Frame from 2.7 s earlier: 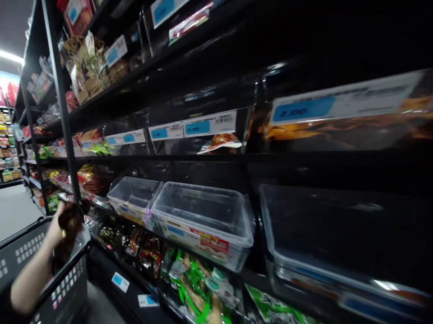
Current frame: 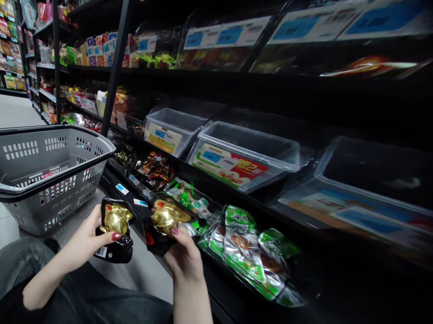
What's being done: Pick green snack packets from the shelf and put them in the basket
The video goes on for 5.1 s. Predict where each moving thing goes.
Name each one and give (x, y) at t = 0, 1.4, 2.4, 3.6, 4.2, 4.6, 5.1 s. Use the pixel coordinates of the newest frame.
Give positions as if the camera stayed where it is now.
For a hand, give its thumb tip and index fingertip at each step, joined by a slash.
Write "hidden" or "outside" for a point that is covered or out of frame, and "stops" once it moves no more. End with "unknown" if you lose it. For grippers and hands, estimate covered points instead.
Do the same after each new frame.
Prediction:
gold and black snack packet: (164, 223) (149, 245) (165, 234) (163, 232) stops
gold and black snack packet: (115, 228) (106, 220) (116, 237) (92, 240) (111, 231) (115, 226) (112, 225)
left hand: (119, 231)/(117, 208) (104, 208)/(104, 210) (117, 217)/(121, 223) (106, 226)/(100, 224) (104, 208)/(108, 209) (122, 230)/(114, 209) (119, 229)/(101, 198)
right hand: (169, 226)/(160, 214) (151, 234)/(145, 220) (168, 218)/(157, 213) (166, 218)/(157, 210) (169, 219)/(160, 209) (166, 218)/(157, 210) (166, 219)/(158, 213)

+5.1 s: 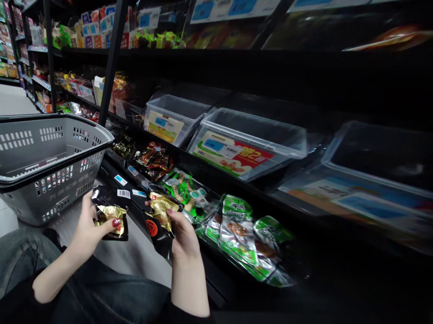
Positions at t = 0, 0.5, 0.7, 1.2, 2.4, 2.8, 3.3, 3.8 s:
gold and black snack packet: (161, 221) (131, 218) (127, 220) (121, 212) (118, 217) (117, 214) (114, 209) (97, 204)
gold and black snack packet: (111, 214) (112, 240) (108, 233) (98, 217) (103, 211) (97, 196) (95, 195) hidden
left hand: (118, 218)/(99, 188) (128, 226)/(131, 224) (121, 221)/(125, 226) (105, 202)/(107, 205) (119, 225)/(118, 202) (115, 215)/(114, 202) (108, 203)/(110, 201) (101, 196)/(104, 197)
right hand: (165, 208)/(157, 201) (137, 207)/(129, 203) (143, 209)/(138, 200) (128, 213)/(137, 218) (116, 210)/(111, 216) (120, 207)/(117, 210) (119, 210)/(113, 201) (88, 224)/(97, 199)

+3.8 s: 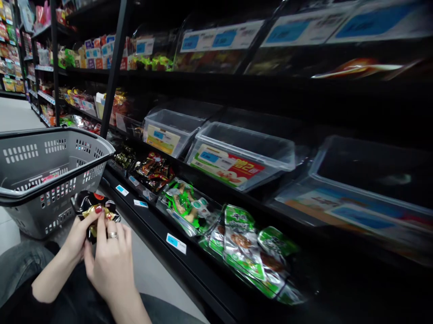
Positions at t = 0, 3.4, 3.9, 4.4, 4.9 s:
green and silver snack packet: (242, 241) (252, 243) (156, 236) (166, 260) (164, 253)
left hand: (104, 207)/(106, 207) (136, 224)/(140, 225) (142, 258)/(144, 261) (147, 291)/(140, 285) (147, 279)/(139, 278)
right hand: (91, 234)/(100, 209) (229, 237)/(216, 237) (151, 237)/(144, 234) (148, 249)/(139, 240) (159, 241)/(153, 238)

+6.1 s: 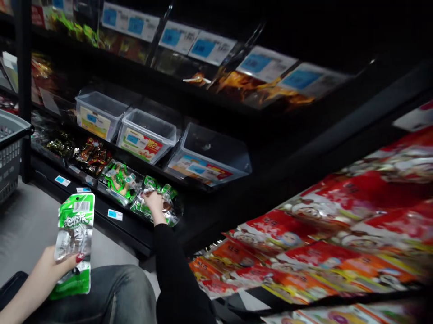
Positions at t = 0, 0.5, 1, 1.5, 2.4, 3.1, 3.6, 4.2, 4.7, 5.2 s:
green and silver snack packet: (74, 245) (66, 240) (62, 235) (35, 282) (64, 296) (81, 280) (69, 266) (68, 276) (58, 284) (60, 251)
green and silver snack packet: (150, 193) (129, 199) (100, 206) (63, 244) (82, 239) (89, 249) (96, 238) (95, 242) (83, 253) (72, 251)
left hand: (82, 252)/(75, 261) (70, 239)/(65, 216) (67, 236)/(76, 232) (66, 237)/(71, 233) (85, 256)/(89, 249) (79, 262)/(86, 262) (83, 252)/(73, 262) (84, 255)/(74, 264) (79, 246)/(84, 254) (61, 229)/(80, 239)

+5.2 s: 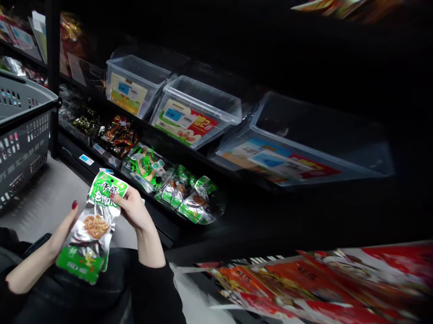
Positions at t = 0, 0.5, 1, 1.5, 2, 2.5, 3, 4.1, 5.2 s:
green and silver snack packet: (82, 227) (84, 204) (84, 197) (79, 190) hidden hidden hidden hidden hidden
green and silver snack packet: (93, 228) (95, 227) (94, 226) (87, 218) (83, 244) (80, 272) (83, 253) (92, 192) (83, 251)
green and silver snack packet: (181, 187) (181, 187) (179, 182) (152, 209) (92, 196) (99, 213) (100, 203) (97, 190) (94, 204)
left hand: (84, 205)/(102, 219) (98, 218)/(90, 209) (97, 218)/(104, 210) (98, 219)/(101, 220) (102, 222)/(104, 223) (103, 240)/(108, 241) (93, 210)/(104, 215) (95, 224)/(90, 206) (101, 221)/(104, 219)
right hand: (110, 195)/(109, 188) (160, 178)/(159, 182) (179, 182)/(186, 184) (164, 209)/(160, 210) (109, 176)/(107, 173) (129, 200)/(113, 181) (111, 186)/(113, 182) (96, 193)/(100, 183) (107, 188)/(109, 179)

